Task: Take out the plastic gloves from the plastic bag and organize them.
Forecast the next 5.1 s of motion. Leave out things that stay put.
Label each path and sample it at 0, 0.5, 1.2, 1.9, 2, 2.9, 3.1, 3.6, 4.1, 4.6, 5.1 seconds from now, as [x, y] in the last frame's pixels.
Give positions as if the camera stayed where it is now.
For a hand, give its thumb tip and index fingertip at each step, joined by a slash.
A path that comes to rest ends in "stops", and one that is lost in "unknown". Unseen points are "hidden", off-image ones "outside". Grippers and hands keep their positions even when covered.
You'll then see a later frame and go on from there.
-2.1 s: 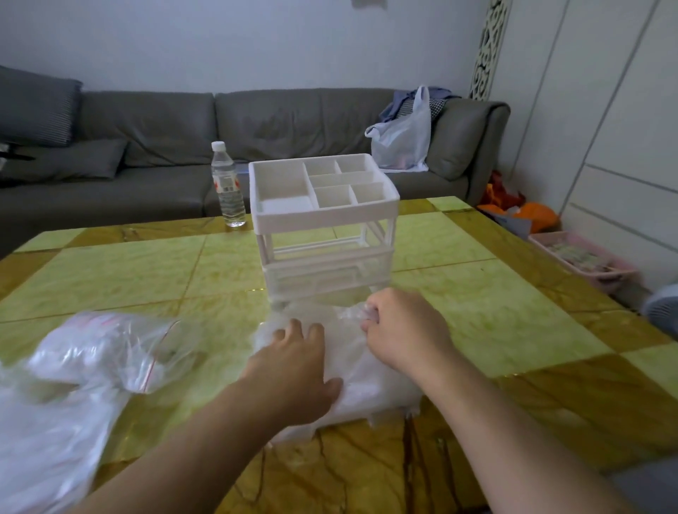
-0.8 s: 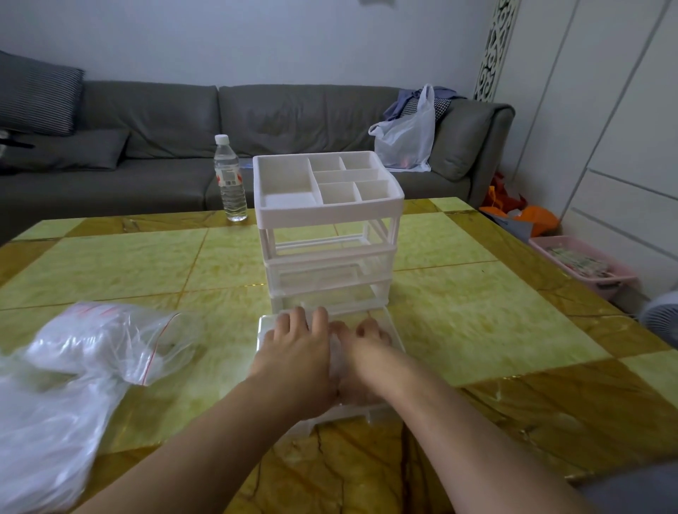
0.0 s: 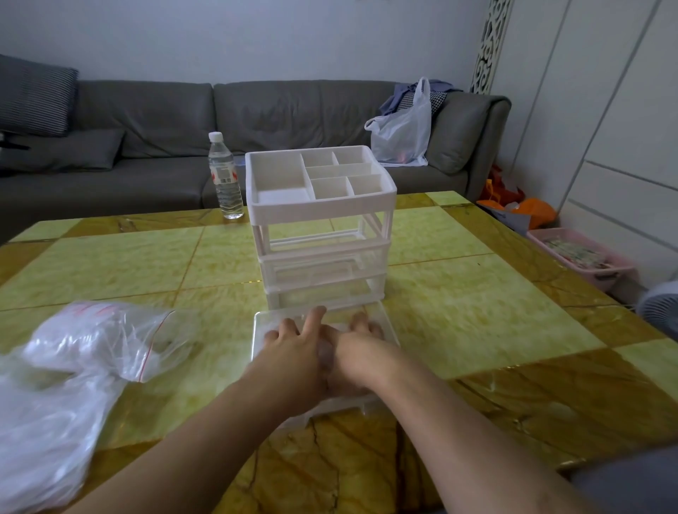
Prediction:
bunch of clear plastic gloves: [326, 355] [325, 350] [206, 385] stops
bunch of clear plastic gloves: hidden hidden hidden outside outside [121, 454] [115, 471] [119, 444] [119, 468] [83, 442] [65, 417]
left hand: [328, 384]/[319, 312] [338, 359]/[294, 328] [132, 365]/[121, 364] [30, 420]/[27, 434] [13, 406]/[8, 423] [105, 408]/[98, 329] [130, 396]/[79, 435] [93, 368]/[72, 404] [102, 410]/[111, 403] [54, 353]/[38, 404] [27, 341]/[37, 378]
right hand: [310, 389]/[307, 321] [327, 379]/[353, 317] [360, 317]/[334, 319] [238, 358]/[200, 374] [226, 367]/[183, 383] [137, 371]/[136, 402] [138, 380]/[142, 408] [189, 364]/[189, 363] [187, 377]/[200, 382] [197, 376]/[189, 364] [149, 380]/[177, 358]

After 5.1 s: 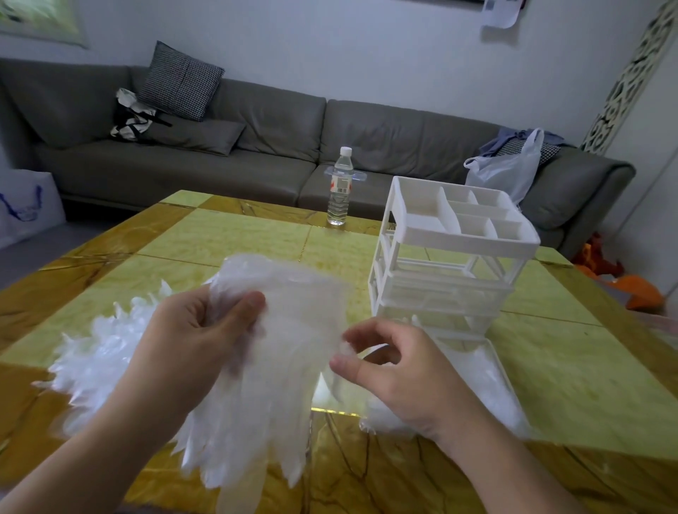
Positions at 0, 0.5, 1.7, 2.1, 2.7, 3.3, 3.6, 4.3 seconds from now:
bunch of clear plastic gloves: [270, 366] [272, 359] [275, 357] [276, 361] [311, 439] [436, 349] [463, 371] [452, 380]
left hand: [262, 297]/[257, 328] [255, 294]/[250, 322] [261, 298]/[262, 320] [269, 306]/[266, 329] [318, 370]/[309, 389] [341, 332]/[348, 314] [475, 372]/[484, 354] [452, 394]/[423, 344]
right hand: [330, 356]/[344, 344] [346, 332]/[378, 359] [342, 362]/[357, 347] [348, 342]/[358, 307] [335, 405]/[343, 364] [482, 340]/[484, 342] [482, 354]/[500, 371] [489, 346]/[504, 327]

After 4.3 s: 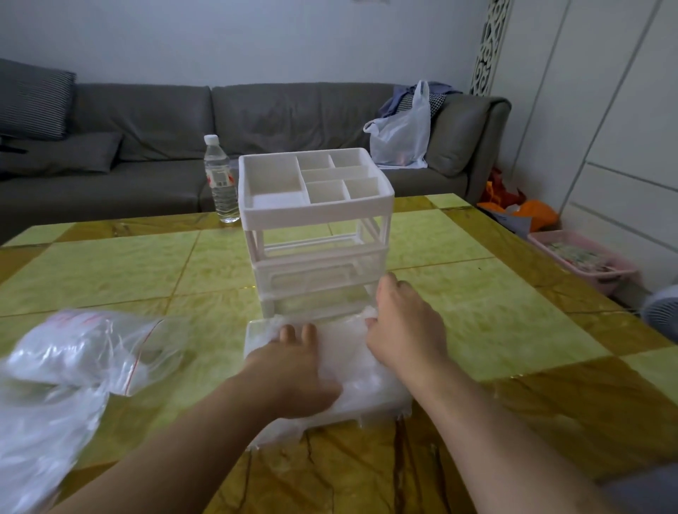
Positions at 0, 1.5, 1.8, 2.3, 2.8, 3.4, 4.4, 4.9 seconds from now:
bunch of clear plastic gloves: [339, 360] [317, 354] [321, 352] [325, 356] [321, 352] [330, 355] [327, 354] [310, 359]
left hand: [338, 376]/[310, 330] [332, 384]/[309, 346] [335, 378]/[286, 313] [319, 382]/[312, 328] [335, 368]/[293, 325] [326, 362]/[286, 329] [307, 372]/[296, 351] [324, 404]/[330, 384]
right hand: [368, 314]/[380, 290] [330, 396]/[333, 325] [337, 396]/[326, 315] [310, 395]/[305, 334] [329, 395]/[327, 322] [357, 357]/[349, 335] [342, 358]/[349, 330] [349, 351]/[339, 350]

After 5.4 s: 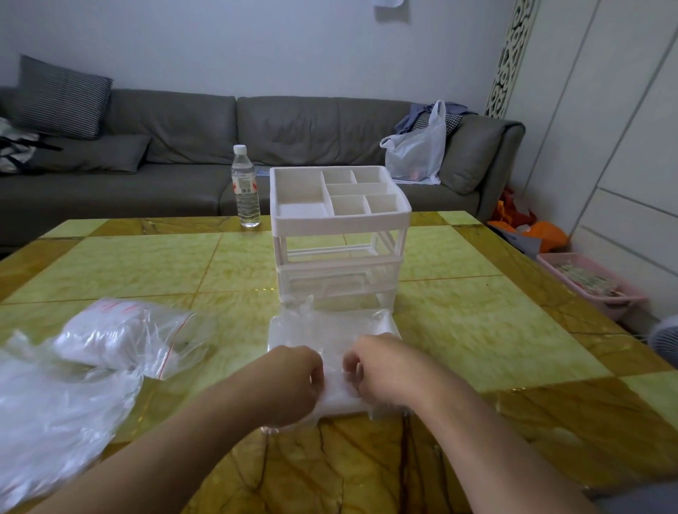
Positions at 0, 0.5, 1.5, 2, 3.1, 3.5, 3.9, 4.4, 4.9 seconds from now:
bunch of clear plastic gloves: [333, 355] [345, 348] [166, 387] stops
bunch of clear plastic gloves: hidden hidden hidden [49, 419] [59, 415] [71, 399] [140, 404] [158, 393] [162, 408]
left hand: [316, 380]/[321, 387] [331, 357]/[313, 336] [274, 324]/[287, 313] [78, 417]/[73, 425] [86, 381]/[86, 383] [59, 368]/[80, 343] [87, 348]/[93, 363] [75, 346]/[67, 338] [107, 356]/[105, 372]
right hand: [364, 380]/[346, 384] [372, 385]/[367, 395] [374, 337]/[356, 332] [289, 341]/[272, 347] [121, 396]/[138, 371] [134, 371]/[148, 357] [189, 335]/[198, 332] [222, 330]/[222, 327] [202, 353]/[213, 349]

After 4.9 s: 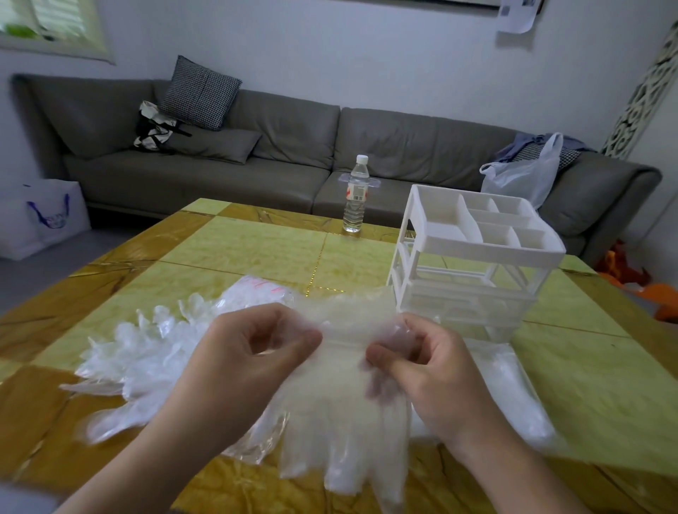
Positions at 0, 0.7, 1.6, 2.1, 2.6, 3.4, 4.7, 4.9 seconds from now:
bunch of clear plastic gloves: [344, 392] [343, 398] [338, 406] [334, 405] [361, 354] [436, 372] [440, 392] [436, 388]
left hand: [320, 335]/[309, 348] [318, 337]/[317, 348] [320, 355]/[308, 382] [313, 332]/[306, 366] [336, 366]/[337, 370] [471, 461]/[465, 465] [458, 385]/[444, 361] [470, 400]/[445, 348]
right hand: [369, 349]/[377, 348] [373, 343]/[379, 348] [358, 345]/[368, 364] [370, 344]/[370, 359] [426, 289]/[402, 351] [508, 350]/[518, 369] [480, 384]/[472, 374] [472, 411]/[466, 365]

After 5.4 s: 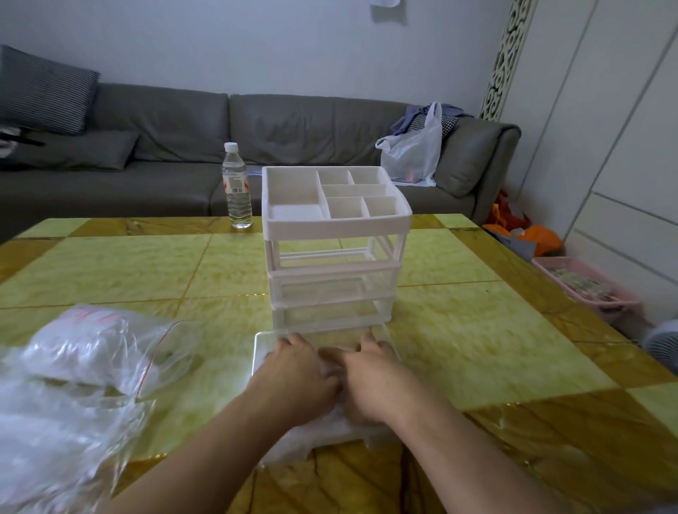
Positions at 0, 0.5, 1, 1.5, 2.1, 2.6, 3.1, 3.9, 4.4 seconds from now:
bunch of clear plastic gloves: [334, 376] [308, 366] [312, 359] [332, 372] [341, 376] [275, 406] stops
bunch of clear plastic gloves: [58, 440] [58, 440] [58, 440] [58, 440] [58, 440] [58, 440] [58, 440] [77, 403] [103, 386]
left hand: [335, 376]/[303, 353] [325, 410]/[320, 433] [333, 401]/[316, 365] [326, 372]/[305, 358] [305, 378]/[300, 345] [229, 357]/[234, 336] [80, 462]/[70, 456] outside/[71, 457] outside/[48, 418]
right hand: [343, 397]/[315, 350] [346, 398]/[314, 353] [318, 412]/[310, 344] [344, 400]/[336, 339] [372, 368]/[355, 341] [360, 326]/[337, 328] [264, 374]/[233, 385] [35, 470]/[90, 400] [92, 400]/[82, 406]

